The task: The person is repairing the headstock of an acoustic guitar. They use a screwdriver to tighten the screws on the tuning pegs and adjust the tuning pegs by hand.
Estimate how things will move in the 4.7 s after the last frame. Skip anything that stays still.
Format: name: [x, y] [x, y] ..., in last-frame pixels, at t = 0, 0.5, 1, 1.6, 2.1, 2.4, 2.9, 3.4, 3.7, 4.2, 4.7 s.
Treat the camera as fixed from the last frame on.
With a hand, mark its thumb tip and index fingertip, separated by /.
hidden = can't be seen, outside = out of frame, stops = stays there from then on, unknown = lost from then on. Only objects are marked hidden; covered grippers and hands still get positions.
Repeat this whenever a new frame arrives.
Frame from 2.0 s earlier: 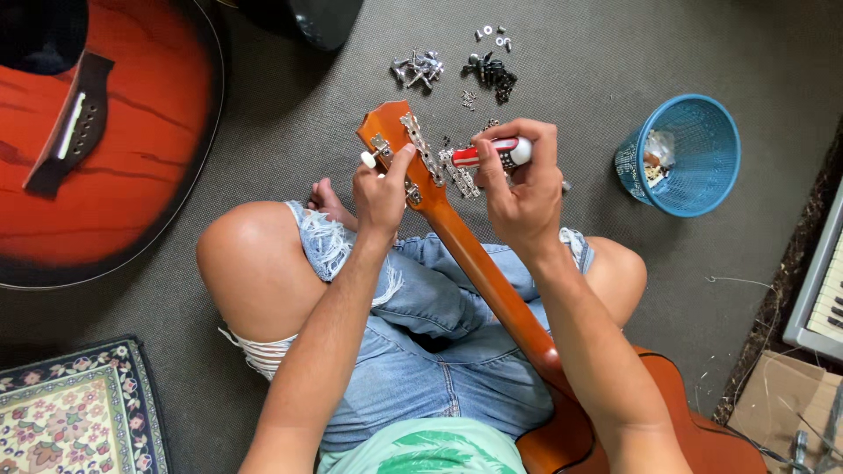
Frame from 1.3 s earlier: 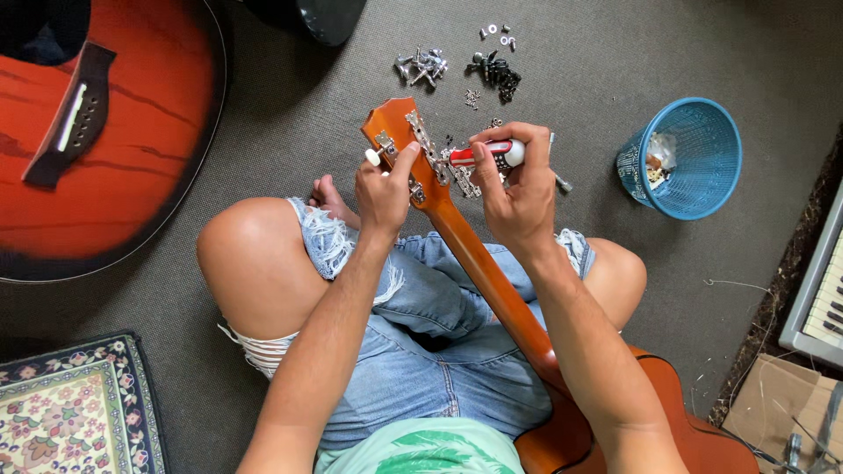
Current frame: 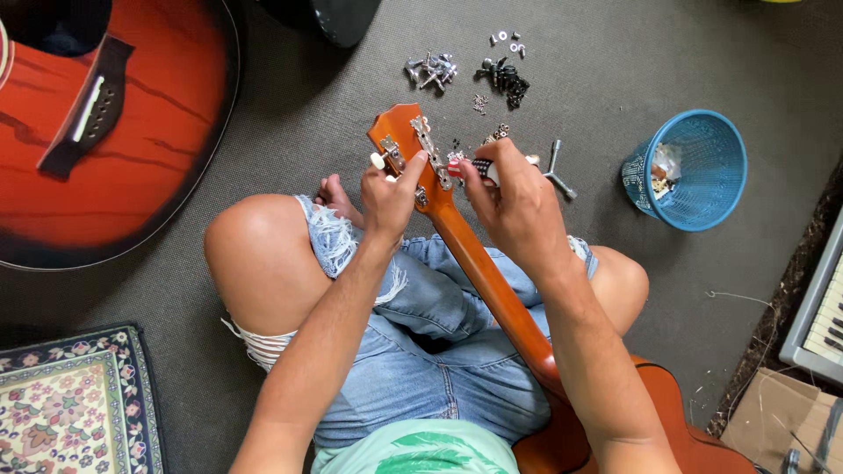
left hand: [428, 145]/[419, 172] [440, 168]/[430, 166] [434, 172]/[424, 166] stops
right hand: [463, 168]/[478, 158] [466, 166]/[475, 152] [456, 165]/[467, 159] [462, 175]/[472, 141] [463, 164]/[476, 140] [463, 172]/[465, 140] [471, 163]/[488, 148] [473, 171]/[484, 154] [473, 161]/[494, 154] [478, 165]/[500, 153] [473, 175]/[486, 149]

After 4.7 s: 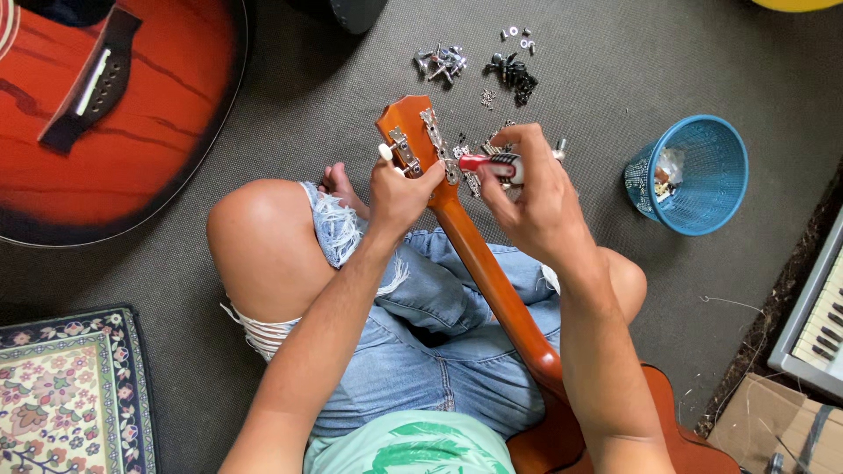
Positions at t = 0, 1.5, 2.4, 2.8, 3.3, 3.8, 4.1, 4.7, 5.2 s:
stars-and-stripes handled screwdriver: [486, 165] [485, 169] [495, 155] [530, 135] [520, 122] [513, 130] [514, 126] [521, 125] [510, 133]
right hand: [483, 172]/[497, 146] [478, 175]/[498, 141] [486, 167]/[508, 145] [532, 132]/[551, 125] [519, 123]/[539, 119] [511, 145]/[524, 131] [516, 139]/[526, 127] [520, 134]/[533, 125] [505, 146]/[522, 136]

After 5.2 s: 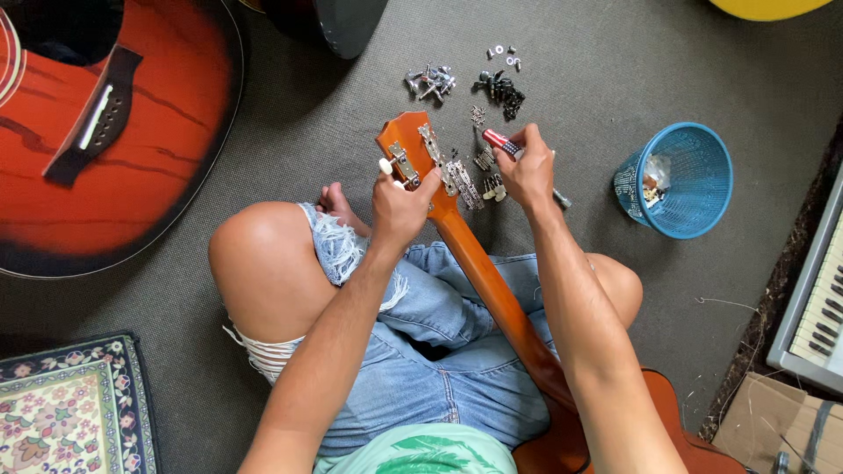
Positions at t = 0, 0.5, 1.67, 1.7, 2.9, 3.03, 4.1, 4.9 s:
orange-brown acoustic guitar: [529, 348] [530, 346] [551, 356] [552, 356] [548, 349] [545, 349] [534, 350] [530, 349]
stars-and-stripes handled screwdriver: [501, 144] [514, 142] [536, 179] [537, 180] [509, 195] [511, 194] [498, 203] [488, 201]
left hand: [438, 171]/[419, 175] [439, 173]/[421, 175] [445, 176]/[437, 160] [446, 178]/[443, 161] [456, 176]/[450, 188] [453, 178]/[447, 188] [444, 180]/[438, 181] [457, 204]/[430, 187]
right hand: [496, 156]/[512, 146] [521, 137]/[522, 146] [549, 173]/[544, 164] [551, 174]/[546, 163] [513, 197]/[525, 182] [516, 196]/[528, 182] [498, 208]/[508, 184] [478, 203]/[495, 191]

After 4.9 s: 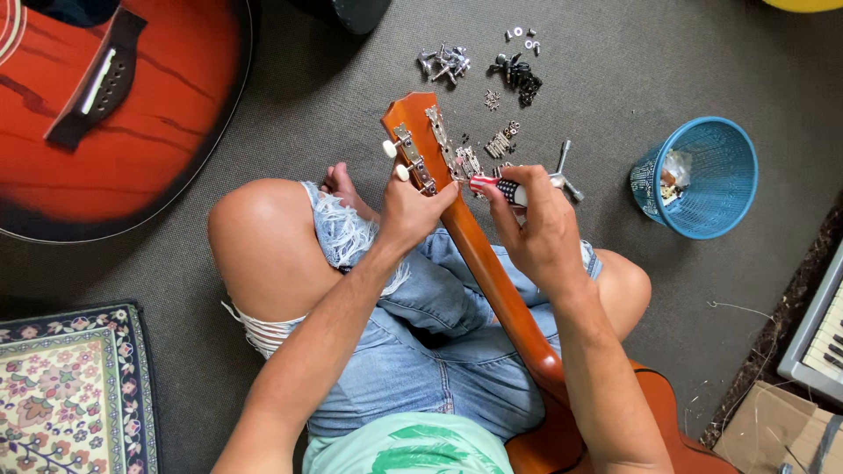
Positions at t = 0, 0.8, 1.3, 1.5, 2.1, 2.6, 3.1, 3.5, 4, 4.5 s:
right hand: [484, 189]/[502, 178] [506, 189]/[513, 172] [499, 196]/[508, 159] [505, 188]/[516, 169] [506, 193]/[527, 165] [508, 185]/[516, 169] [510, 189]/[517, 163] [513, 193]/[525, 160] [520, 180]/[528, 163] [508, 193]/[525, 164]

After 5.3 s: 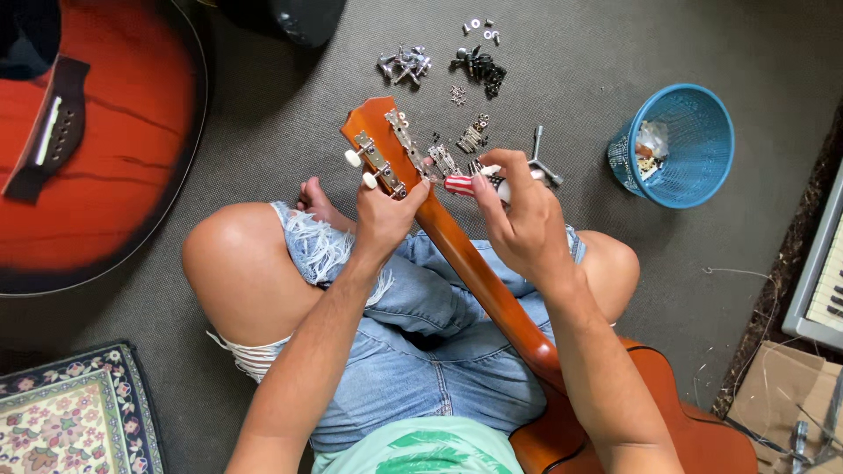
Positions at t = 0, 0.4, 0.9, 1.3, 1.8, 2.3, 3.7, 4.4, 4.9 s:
stars-and-stripes handled screwdriver: [473, 187] [480, 185] [478, 186] [479, 186] [482, 186] [479, 182] [458, 187] [477, 169] [504, 109]
left hand: [433, 181]/[404, 163] [429, 185]/[403, 159] [432, 186]/[400, 161] [431, 186]/[400, 161] [438, 181]/[407, 155] [439, 182]/[407, 159] [438, 185]/[408, 162] [438, 187]/[414, 172] [437, 186]/[416, 175]
right hand: [478, 185]/[482, 161] [481, 176]/[489, 159] [473, 192]/[494, 157] [475, 186]/[496, 168] [477, 179]/[497, 165] [473, 180]/[496, 162] [436, 183]/[436, 176] [456, 165]/[458, 160] [485, 110]/[483, 112]

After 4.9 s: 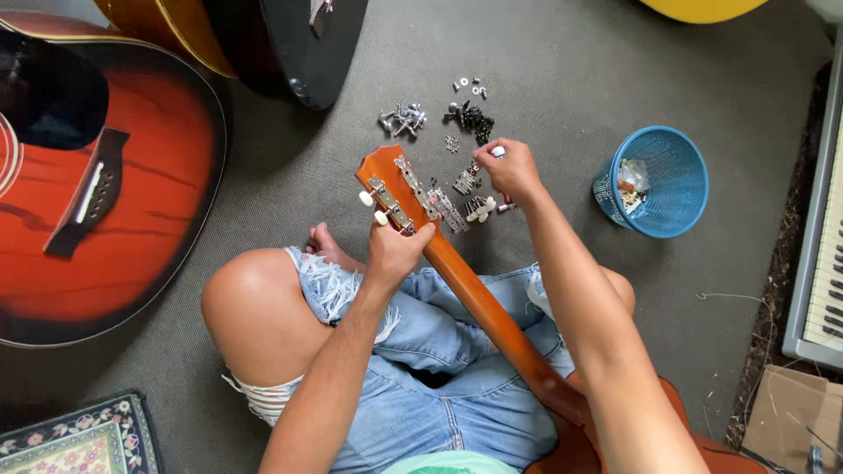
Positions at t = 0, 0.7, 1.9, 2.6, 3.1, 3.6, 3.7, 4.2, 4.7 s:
orange-brown acoustic guitar: [529, 365] [530, 361] [549, 382] [542, 423] [550, 465] outside outside [549, 439] [549, 408]
stars-and-stripes handled screwdriver: [495, 154] [487, 149] [496, 297] [486, 340] [488, 366] [503, 388] [506, 384] [505, 353] [532, 300]
left hand: [439, 225]/[419, 217] [439, 222]/[415, 208] [392, 172]/[370, 146] [377, 206]/[382, 201] [375, 224]/[382, 223] [378, 223]/[390, 219] [381, 217]/[393, 213] [401, 203]/[402, 201] [418, 188]/[420, 187]
right hand: [479, 156]/[476, 158] [465, 159]/[461, 150] [476, 308]/[489, 294] [467, 355]/[483, 342] [470, 383]/[488, 362] [482, 400]/[502, 380] [482, 395]/[503, 375] [482, 372]/[500, 354] [521, 316]/[516, 279]

